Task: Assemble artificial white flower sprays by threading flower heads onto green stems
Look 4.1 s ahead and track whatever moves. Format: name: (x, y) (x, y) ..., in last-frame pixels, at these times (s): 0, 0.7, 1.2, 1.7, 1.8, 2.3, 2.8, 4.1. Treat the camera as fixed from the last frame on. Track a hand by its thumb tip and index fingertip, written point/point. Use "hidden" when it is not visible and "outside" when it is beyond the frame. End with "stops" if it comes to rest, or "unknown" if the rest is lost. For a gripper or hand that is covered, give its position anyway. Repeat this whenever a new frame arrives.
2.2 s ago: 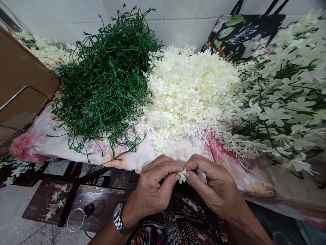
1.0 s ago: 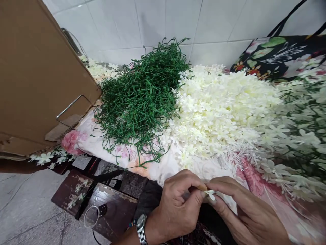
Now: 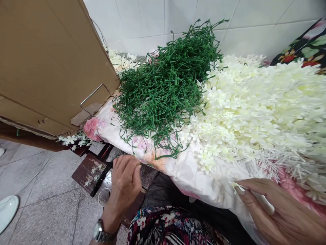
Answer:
white flower head: (237, 186) (234, 212) (237, 211) (233, 208) (233, 208) (231, 208) (224, 202) (228, 207)
green plastic stem: (145, 164) (222, 205) (224, 204) (226, 204) (226, 204) (223, 202) (214, 201) (223, 205)
left hand: (135, 165)/(141, 168) (215, 200)/(210, 204) (220, 200)/(221, 206) (222, 200)/(228, 214) (222, 199)/(229, 214) (221, 198)/(227, 216) (222, 199)/(218, 202) (227, 204)/(228, 219)
right hand: (250, 187)/(241, 189) (242, 212)/(232, 212) (250, 214)/(238, 214) (243, 209)/(235, 213) (241, 207)/(235, 212) (237, 207)/(232, 210) (252, 220)/(247, 209) (238, 211)/(231, 214)

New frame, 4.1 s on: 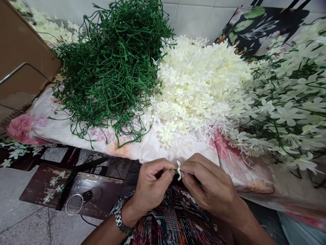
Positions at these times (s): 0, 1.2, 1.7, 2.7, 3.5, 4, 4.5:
white flower head: (179, 171) (159, 170) (151, 146) (144, 136) (149, 154) (146, 151) (150, 161)
green plastic stem: (174, 171) (167, 167) (156, 141) (159, 135) (165, 147) (162, 147) (165, 153)
white flower head: hidden (168, 139) (168, 139) (169, 146) (179, 154) (177, 155) (187, 159)
thin white stamen: hidden hidden hidden (190, 151) (183, 154) (184, 159) (193, 160)
left hand: (177, 169)/(179, 180) (184, 171)/(177, 180) (160, 143)/(164, 146) (175, 145)/(160, 143) (179, 152)/(177, 151) (178, 153)/(170, 153) (174, 154)/(182, 158)
right hand: (185, 172)/(180, 176) (178, 174)/(166, 170) (203, 133)/(204, 141) (201, 154)/(196, 159) (190, 156)/(183, 164) (181, 167)/(184, 144) (192, 159)/(191, 161)

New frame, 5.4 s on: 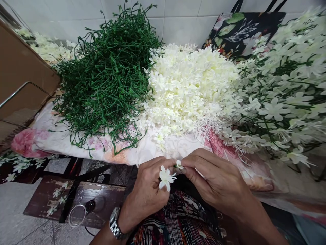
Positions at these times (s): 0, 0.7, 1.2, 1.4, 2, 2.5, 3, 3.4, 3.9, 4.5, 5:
white flower head: (166, 178) (171, 171) (166, 168) (165, 168) (172, 174) (174, 173) (161, 165) (165, 171) (168, 170) (171, 166) (155, 172)
green plastic stem: (174, 167) (176, 167) (172, 167) (172, 167) (176, 167) (175, 165) (174, 164) (174, 165) (173, 163) (175, 163) (168, 164)
left hand: (165, 176)/(178, 181) (165, 173)/(171, 179) (165, 169)/(173, 175) (166, 168)/(167, 177) (166, 171)/(167, 179) (166, 171)/(172, 178) (173, 163)/(178, 174) (168, 166)/(179, 172) (166, 165)/(171, 177) (166, 165)/(172, 175) (166, 162)/(172, 168)
right hand: (186, 165)/(181, 172) (183, 160)/(178, 166) (179, 165)/(178, 161) (183, 171)/(181, 159) (184, 163)/(180, 167) (184, 163)/(178, 167) (185, 162)/(182, 167) (184, 164)/(180, 168) (182, 161)/(177, 165) (182, 161)/(177, 164) (182, 165)/(179, 165)

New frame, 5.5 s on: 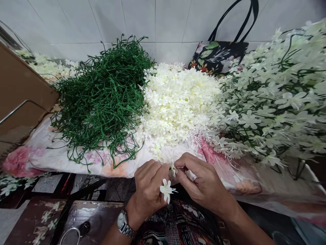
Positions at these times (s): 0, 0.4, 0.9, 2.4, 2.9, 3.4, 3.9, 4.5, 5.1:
white flower head: (167, 190) (164, 177) (154, 167) hidden hidden hidden hidden hidden hidden
green plastic stem: (170, 174) (170, 168) (167, 168) hidden hidden hidden hidden hidden hidden
white flower head: (156, 150) (156, 150) (156, 150) (156, 150) (156, 150) (156, 150) (166, 163) (163, 161) (168, 160)
thin white stamen: hidden hidden hidden hidden hidden hidden (194, 147) (189, 150) (172, 161)
left hand: (166, 173)/(172, 177) (164, 169)/(169, 178) (167, 168)/(166, 177) (155, 163)/(165, 160) (155, 158)/(164, 157) (155, 156)/(163, 157) (159, 161)/(166, 161) (160, 160)/(161, 170) (165, 159)/(167, 165)

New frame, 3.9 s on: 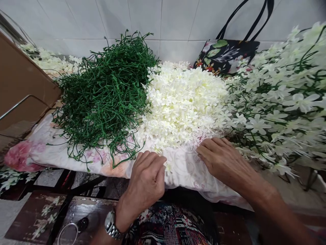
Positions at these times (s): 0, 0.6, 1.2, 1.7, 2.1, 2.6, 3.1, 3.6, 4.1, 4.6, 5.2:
white flower head: (167, 165) (164, 164) (169, 163) (170, 165) (170, 172) (175, 180) (172, 181) (175, 177) (180, 168) (178, 169) (129, 171)
thin white stamen: (196, 150) (192, 153) (173, 164) hidden hidden hidden hidden hidden hidden hidden hidden
left hand: (159, 164)/(166, 164) (160, 163)/(162, 173) (166, 161)/(168, 168) (166, 167)/(170, 172) (165, 169)/(170, 170) (170, 179)/(177, 181) (170, 178)/(174, 185) (170, 176)/(176, 185) (105, 170)/(112, 167) (115, 168)/(122, 162) (113, 165)/(120, 161)
right hand: (203, 153)/(202, 158) (199, 157)/(193, 160) (178, 165)/(175, 166) (178, 166)/(172, 168) (178, 171)/(174, 173) (178, 176)/(177, 181) (174, 179)/(174, 183) (176, 177)/(172, 177) (184, 167)/(184, 169) (181, 170)/(180, 170) (131, 165)/(132, 175)

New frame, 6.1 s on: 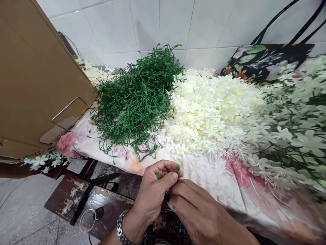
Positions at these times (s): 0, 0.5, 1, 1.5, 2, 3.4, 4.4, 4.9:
white flower head: (175, 183) (195, 189) (195, 187) (195, 180) (193, 178) (194, 179) (208, 183) (212, 212)
green plastic stem: (168, 171) (175, 184) (184, 189) (185, 183) (184, 180) (183, 179) (190, 178) (196, 183)
thin white stamen: hidden hidden hidden hidden hidden hidden (219, 157) (201, 186)
left hand: (183, 174)/(180, 170) (183, 178)/(192, 183) (184, 182)/(195, 185) (184, 177)/(193, 184) (183, 175)/(193, 182) (185, 177)/(195, 179) (192, 174)/(198, 180) (197, 186)/(207, 182)
right hand: (177, 202)/(166, 207) (201, 186)/(198, 188) (200, 185)/(197, 189) (196, 178)/(195, 183) (196, 178)/(193, 179) (200, 178)/(197, 182) (224, 161)/(226, 169) (206, 186)/(201, 191)

